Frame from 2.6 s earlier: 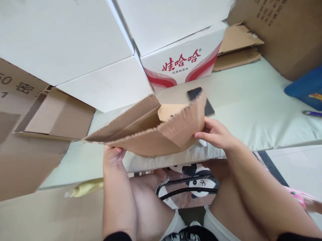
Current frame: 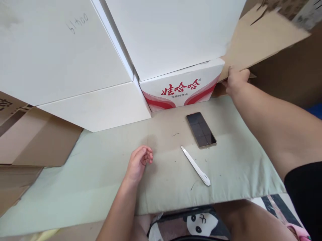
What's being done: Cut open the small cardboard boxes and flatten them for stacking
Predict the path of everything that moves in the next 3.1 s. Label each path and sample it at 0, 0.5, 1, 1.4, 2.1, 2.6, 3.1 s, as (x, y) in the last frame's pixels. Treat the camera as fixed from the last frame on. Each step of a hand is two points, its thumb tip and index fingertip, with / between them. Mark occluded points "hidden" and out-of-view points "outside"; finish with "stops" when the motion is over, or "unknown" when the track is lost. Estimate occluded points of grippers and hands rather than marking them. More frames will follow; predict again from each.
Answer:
small open cardboard box: (39, 139) (39, 139) (39, 139) (40, 160) (87, 175) (157, 198) (160, 194)
left hand: (149, 148)/(150, 152) (112, 155)/(119, 163) (44, 184)/(57, 195) (69, 177)/(66, 193) (126, 167)/(126, 172) (124, 209)/(138, 168) (120, 183)/(113, 162)

